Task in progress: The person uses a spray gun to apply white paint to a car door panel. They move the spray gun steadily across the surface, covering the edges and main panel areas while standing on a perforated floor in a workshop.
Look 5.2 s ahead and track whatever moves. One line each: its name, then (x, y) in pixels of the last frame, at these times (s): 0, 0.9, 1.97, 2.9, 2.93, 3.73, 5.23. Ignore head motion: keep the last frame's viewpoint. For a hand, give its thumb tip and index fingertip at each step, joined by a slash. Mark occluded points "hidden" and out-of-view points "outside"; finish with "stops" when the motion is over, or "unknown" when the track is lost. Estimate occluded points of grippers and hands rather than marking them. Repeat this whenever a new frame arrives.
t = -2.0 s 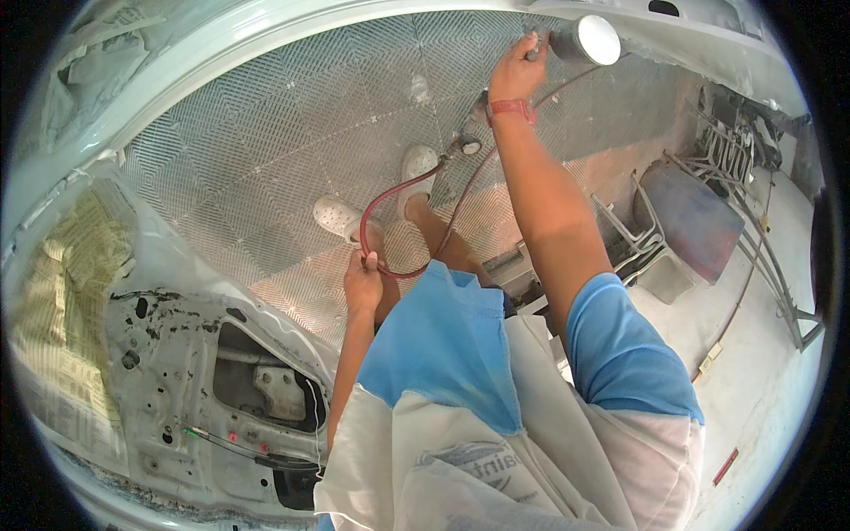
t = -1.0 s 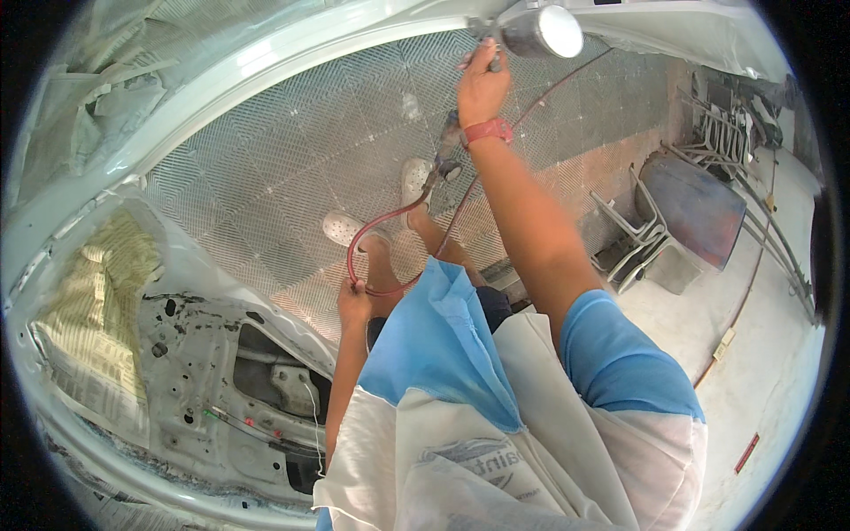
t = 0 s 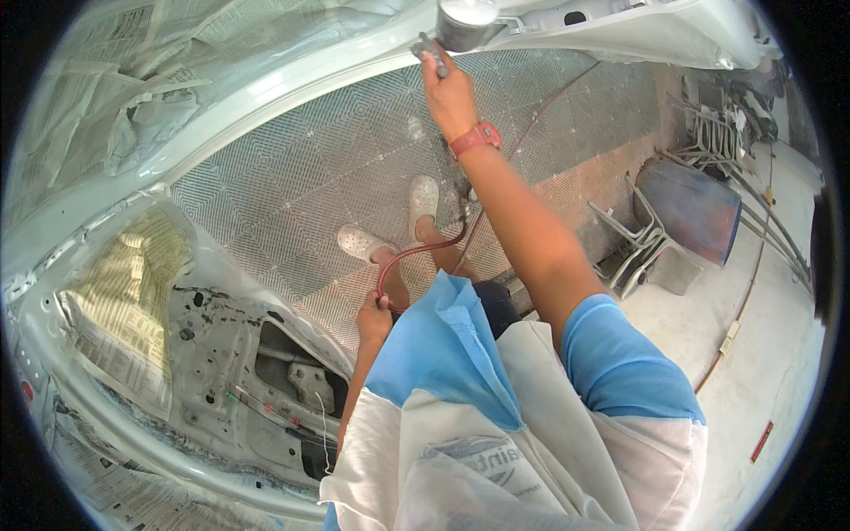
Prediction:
metal spray gun with paint cup: (441, 40) hidden outside (434, 59) (439, 60) (596, 29) (662, 3)
red air hose: (393, 262) (549, 231) (501, 237) (446, 251) (447, 252) (437, 230) (380, 187)
left hand: (386, 296)/(382, 297) (491, 272)/(486, 259) (456, 273)/(450, 267) (425, 282)/(417, 276) (425, 282)/(417, 276) (397, 254)/(391, 250) (344, 222)/(341, 228)

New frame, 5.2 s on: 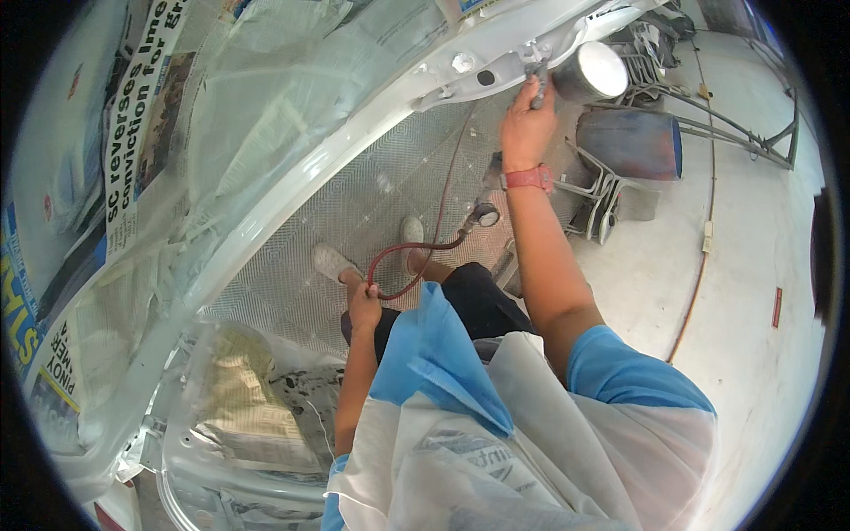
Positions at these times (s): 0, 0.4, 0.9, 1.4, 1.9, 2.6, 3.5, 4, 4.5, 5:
metal spray gun with paint cup: (547, 77) (551, 75) (440, 118) (551, 100) (597, 95) (741, 121) (572, 277) (597, 453) (649, 485) (623, 525)
red air hose: (388, 251) (388, 239) (319, 282) (393, 275) (458, 280) (568, 188) (631, 270) (663, 325) (629, 370) (671, 404)
left hand: (374, 285)/(372, 290) (371, 275)/(367, 277) (331, 312)/(335, 314) (370, 310)/(367, 305) (417, 303)/(412, 288) (556, 257)/(548, 234) (738, 413)/(747, 427) (708, 404)/(702, 402) (632, 378)/(619, 380) (536, 340)/(517, 338)
right hand: (529, 80)/(542, 78) (531, 76)/(551, 73) (425, 116)/(439, 117) (555, 111)/(527, 115) (591, 112)/(589, 85) unknown

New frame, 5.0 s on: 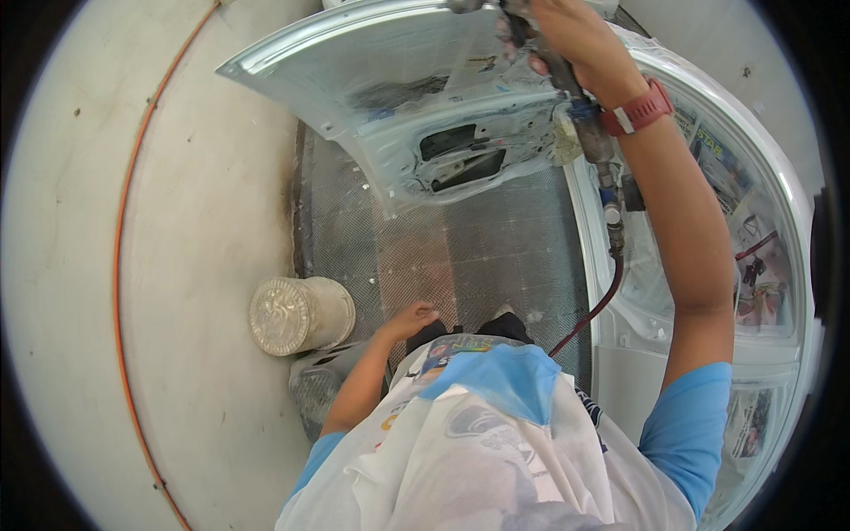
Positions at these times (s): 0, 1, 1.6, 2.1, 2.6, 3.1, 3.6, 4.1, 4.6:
metal spray gun with paint cup: (525, 27) (654, 63) (639, 98) (637, 117) (600, 103) (447, 114) (346, 132) (572, 73) (611, 84)
red air hose: (592, 313) (653, 225) (580, 205) (563, 215) (590, 220) (506, 259) (409, 291) (484, 223) (537, 193)
left hand: (438, 316)/(431, 306) (452, 326)/(444, 338) (455, 335)/(445, 340) (471, 319)/(454, 325) (471, 330)/(457, 335) (419, 361)/(411, 359) (383, 397)/(381, 402) (383, 383)/(380, 388) (412, 370)/(407, 374)
right hand: outside (665, 54)/(648, 67) (639, 93)/(629, 97) (637, 109)/(625, 113) (608, 110)/(586, 108) (453, 141)/(437, 103) (341, 162)/(348, 108) (557, 80)/(576, 63) (604, 85)/(617, 80)

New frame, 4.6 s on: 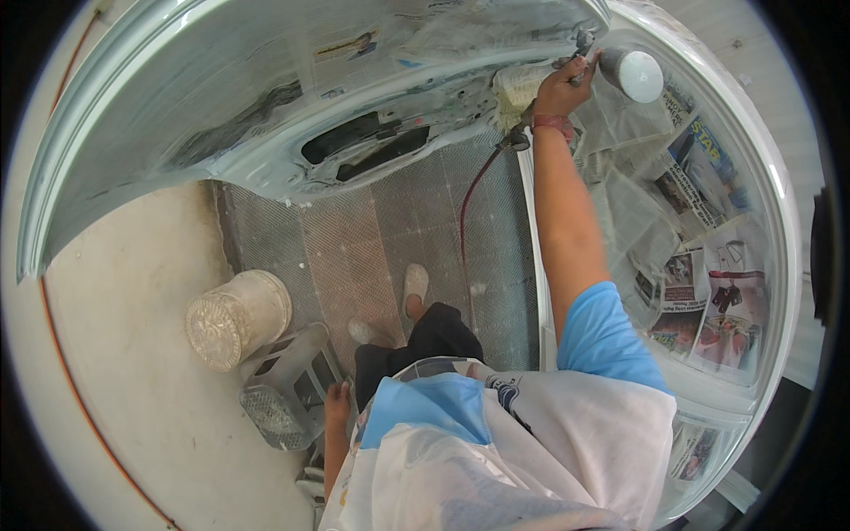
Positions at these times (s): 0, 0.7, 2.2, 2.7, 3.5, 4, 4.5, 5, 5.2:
metal spray gun with paint cup: (590, 56) (575, 68) (219, 232) (172, 282) (169, 313) (248, 216) (163, 350) (73, 378) (109, 319)
red air hose: (465, 204) (456, 246) (263, 408) (260, 424) (277, 463) (325, 406) (335, 442) (307, 451) (333, 415)
left hand: (345, 384)/(343, 384) (324, 334)/(317, 324) (209, 387)/(205, 368) (192, 337)/(181, 308) (247, 366)/(247, 349) (242, 337)/(232, 309) (168, 366)/(183, 332) (71, 395)/(72, 345) (103, 335)/(116, 294)
right hand: (579, 58)/(599, 50) (578, 61)/(562, 68) (216, 225)/(211, 231) (166, 308)/(179, 271) (106, 265)/(111, 274) (218, 236)/(245, 216) (223, 424)/(196, 349) (442, 317)/(456, 292) (478, 326)/(494, 308)

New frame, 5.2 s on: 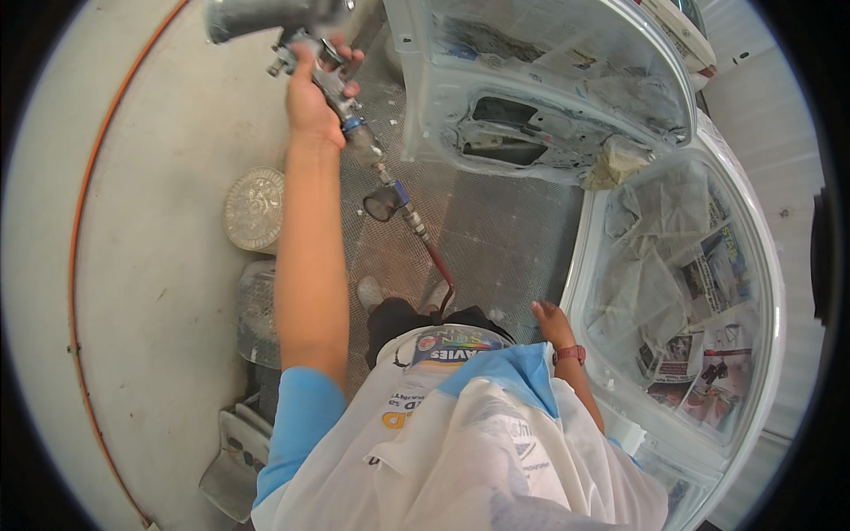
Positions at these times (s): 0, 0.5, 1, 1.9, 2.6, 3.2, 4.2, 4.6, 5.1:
metal spray gun with paint cup: (311, 45) (377, 108) (314, 39) (384, 141) (505, 93) (446, 145) (365, 106) (380, 148) (387, 173)
red air hose: (444, 273) (461, 288) (439, 273) (482, 288) (489, 253) (468, 294) (397, 230) (433, 236) (446, 250)
left hand: (293, 46)/(339, 40) (364, 108)/(390, 113) (282, 4)/outside (389, 147)/(394, 153) (466, 156)/(452, 136) (442, 171)/(438, 164) (360, 106)/(381, 113) (375, 148)/(392, 153) (382, 174)/(396, 179)
right hand: (533, 303)/(543, 302) (549, 340)/(560, 341) (541, 319)/(550, 318) (531, 292)/(539, 283) (500, 98)/(486, 86) (437, 157)/(444, 141) (459, 353)/(466, 347) (437, 337)/(443, 331) (442, 342)/(447, 335)

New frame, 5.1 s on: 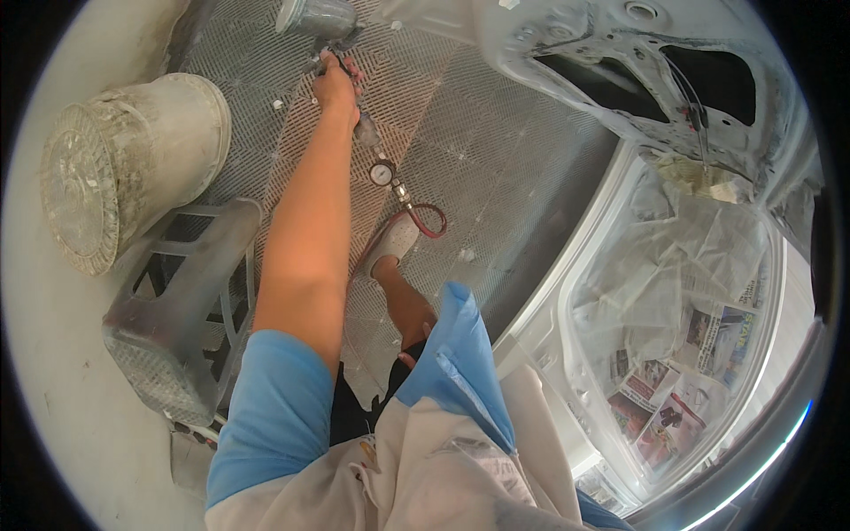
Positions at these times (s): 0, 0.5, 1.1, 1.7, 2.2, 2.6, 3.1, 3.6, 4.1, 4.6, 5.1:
metal spray gun with paint cup: (335, 48) (341, 13) hidden outside (354, 36) (353, 61) (373, 60) hidden hidden (380, 82) (431, 128)
red air hose: (440, 226) (433, 284) (422, 458) (452, 418) (469, 272) (462, 226) (474, 283) (499, 430) (505, 474) (446, 273) (362, 261)
left hand: (323, 51)/(354, 62) (331, 23)/(371, 39) unknown
right hand: (416, 363)/(420, 342) (428, 366)/(433, 344) (452, 358)/(461, 337) (437, 372)/(443, 351) (425, 365)/(431, 346) (425, 360)/(429, 342) (437, 365)/(441, 346) (468, 358)/(476, 337) (532, 294)/(530, 280) (473, 167)/(471, 144) (411, 126)/(417, 107)

